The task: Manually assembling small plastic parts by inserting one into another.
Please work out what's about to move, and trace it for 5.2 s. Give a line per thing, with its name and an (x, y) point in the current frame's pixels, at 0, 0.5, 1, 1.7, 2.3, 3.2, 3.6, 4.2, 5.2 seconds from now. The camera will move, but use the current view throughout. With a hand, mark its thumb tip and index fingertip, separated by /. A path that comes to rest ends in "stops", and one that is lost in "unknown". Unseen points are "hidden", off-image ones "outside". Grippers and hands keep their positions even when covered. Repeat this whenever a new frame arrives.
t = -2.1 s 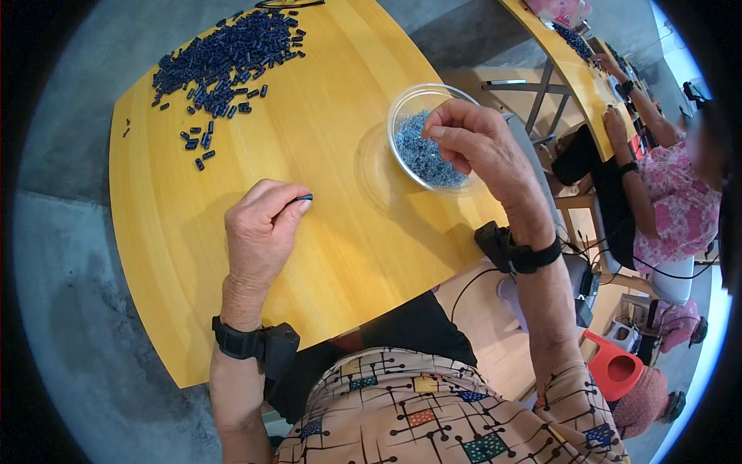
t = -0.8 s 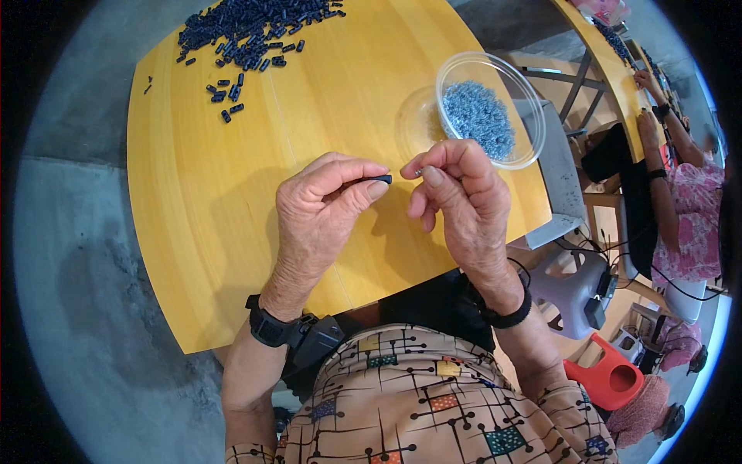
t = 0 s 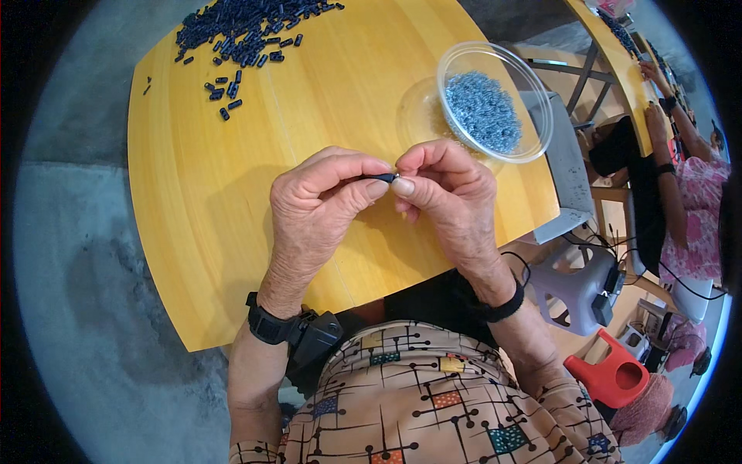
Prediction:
dark blue plastic barrel: (385, 177) (388, 181) (384, 178) (384, 177) (386, 182) (387, 189) (391, 199) (392, 206) (389, 195)
small metal spring: (397, 176) (408, 182) (418, 172) (396, 177) (396, 182) hidden hidden hidden hidden
left hand: (380, 183)/(378, 169) (383, 188)/(383, 174) (379, 185)/(380, 170) (380, 183)/(376, 167) (384, 188)/(376, 172) (383, 191)/(377, 178) (388, 202)/(383, 186) (393, 215)/(389, 196) (388, 200)/(381, 182)
right hand: (397, 179)/(403, 168) (403, 196)/(414, 174) (426, 170)/(414, 160) (405, 180)/(399, 166) (403, 183)/(400, 171) (400, 190)/(396, 183) (401, 198)/(400, 192) (397, 207)/(398, 197) (405, 182)/(396, 184)

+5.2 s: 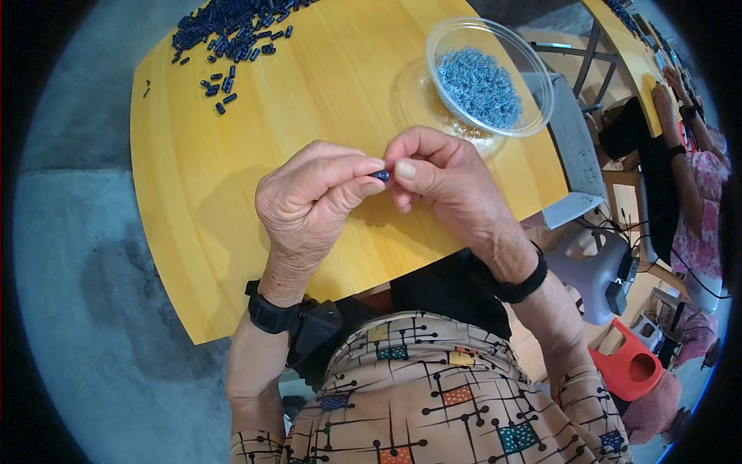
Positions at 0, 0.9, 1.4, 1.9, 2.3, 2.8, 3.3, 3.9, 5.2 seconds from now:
dark blue plastic barrel: (380, 176) (370, 173) (358, 166) (355, 160) (354, 158) (360, 155) (360, 159) (348, 151) (364, 160)
dark blue plastic plunger: hidden hidden hidden (363, 170) (359, 169) (386, 172) (366, 176) (357, 164) (384, 160)
left hand: (380, 181)/(371, 163) (375, 181)/(365, 160) (357, 173)/(356, 154) (352, 165)/(347, 151) (352, 162)/(349, 146) (356, 160)/(354, 146) (356, 163)/(354, 149) (349, 157)/(341, 144) (362, 164)/(358, 148)
right hand: (396, 162)/(389, 166) (377, 171)/(364, 182) (366, 170)/(345, 174) (382, 168)/(361, 157) (375, 159)/(352, 149) (405, 154)/(377, 143) (379, 155)/(353, 153) (361, 172)/(364, 162) (397, 164)/(394, 151)

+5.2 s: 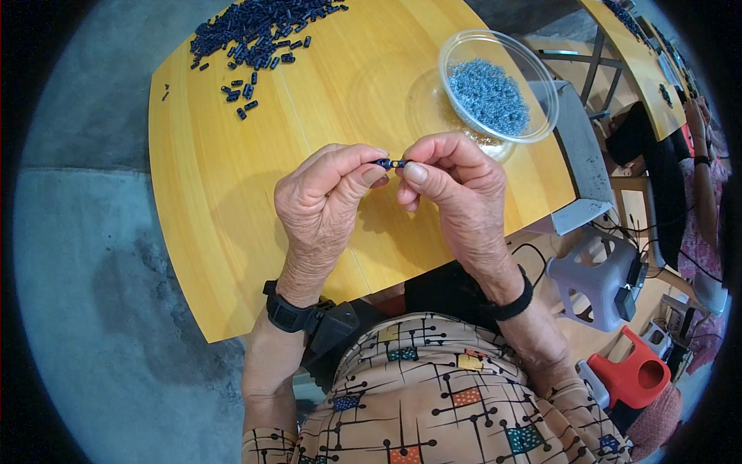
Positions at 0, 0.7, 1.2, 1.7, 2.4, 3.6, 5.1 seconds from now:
dark blue plastic barrel: (381, 164) (384, 171) (384, 174) (389, 184) (384, 168) (381, 179) (382, 167)
dark blue plastic plunger: (400, 164) (399, 170) (395, 176) (397, 185) (399, 171) (397, 186) hidden
left hand: (380, 168)/(376, 153) (384, 175)/(372, 161) (383, 176)/(373, 165) (391, 190)/(380, 172) (388, 185)/(380, 159) (384, 188)/(384, 174) (378, 176)/(390, 171)
right hand: (413, 168)/(409, 156) (409, 172)/(405, 163) (403, 178)/(401, 171) (401, 186)/(400, 181) (411, 175)/(407, 167) (398, 195)/(371, 150) (382, 196)/(376, 152)

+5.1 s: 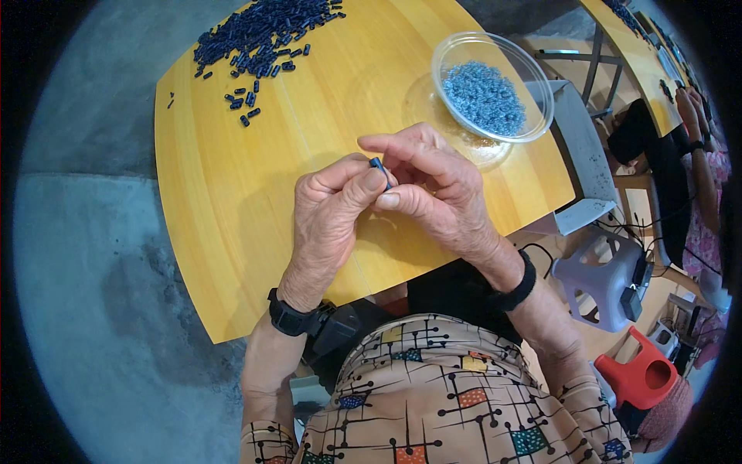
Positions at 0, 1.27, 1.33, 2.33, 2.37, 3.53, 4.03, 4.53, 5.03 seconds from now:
dark blue plastic barrel: (379, 171) hidden hidden (455, 184) (490, 186) hidden hidden hidden hidden
left hand: (374, 179)/(387, 174) (349, 174)/(374, 178) (349, 171)/(373, 175) (378, 176)/(398, 188) (376, 177)/(395, 187) (245, 118)/(235, 105) (256, 83)/(261, 70) (260, 81)/(265, 71) (274, 92)/(272, 81)
right hand: (379, 198)/(373, 156) (354, 191)/(350, 168) (358, 186)/(352, 164) (457, 194)/(437, 165) (486, 197)/(466, 163) (454, 205)/(442, 183) stops

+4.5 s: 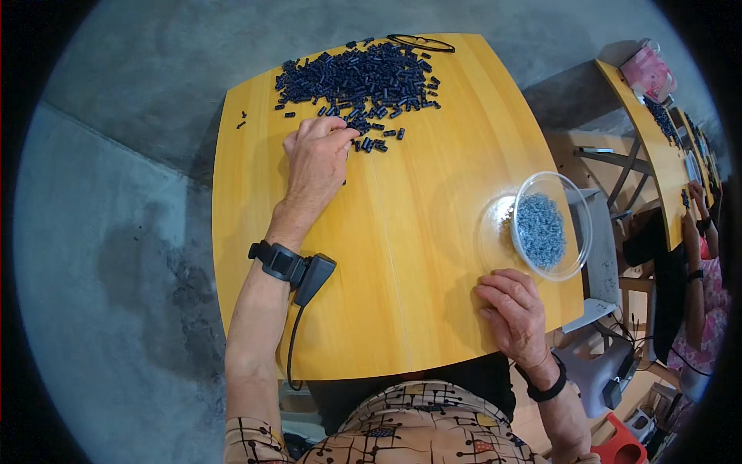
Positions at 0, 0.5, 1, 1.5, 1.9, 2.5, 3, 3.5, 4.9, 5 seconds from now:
dark blue plastic barrel: hidden hidden (351, 156) hidden hidden hidden hidden (414, 251) (416, 237) (415, 235)
dark blue plastic plunger: hidden hidden hidden hidden (339, 187) (345, 183) (407, 231) (431, 251) stops
left hand: (347, 146)/(353, 137) (357, 161)/(358, 150) (344, 165)/(344, 156) (350, 158)/(350, 160) (325, 182)/(325, 174) (343, 192)/(342, 178) (399, 237)/(400, 227) (422, 257)/(425, 235) (413, 243)/(418, 231) (412, 242)/(417, 231)
right hand: (490, 310)/(486, 291) (489, 309)/(486, 292) (488, 310)/(487, 292) (487, 309)/(487, 292) (488, 308)/(488, 291) (489, 307)/(488, 290) (490, 306)/(489, 291) (489, 305)/(486, 289) (530, 230)/(529, 219) (531, 229)/(530, 221)

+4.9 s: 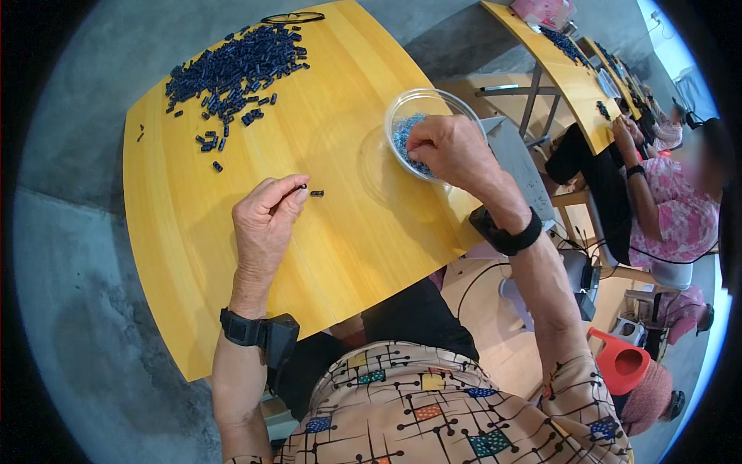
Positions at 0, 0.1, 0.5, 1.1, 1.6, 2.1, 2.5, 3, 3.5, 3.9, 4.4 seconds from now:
dark blue plastic barrel: (301, 187) (300, 185) (301, 188) (298, 189) (306, 203) (323, 220) (325, 222) (331, 223) (334, 225) stops
small metal spring: hidden hidden hidden hidden (386, 209) (347, 213) (350, 216) (344, 217) (344, 224) hidden hidden
left hand: (300, 193)/(303, 181) (299, 192)/(302, 180) (298, 193)/(302, 183) (298, 195)/(300, 184) (311, 211)/(306, 193) (326, 228)/(319, 214) (328, 229)/(322, 217) (332, 233)/(328, 220) stops
right hand: (420, 152)/(417, 143) (422, 152)/(419, 144) (424, 157)/(420, 149) (424, 145)/(418, 138) (393, 202)/(386, 199) (357, 212)/(349, 208) (360, 213)/(353, 212) (353, 215)/(348, 214) (355, 221)/(347, 197) (351, 223)/(347, 194) (348, 215)/(334, 207)

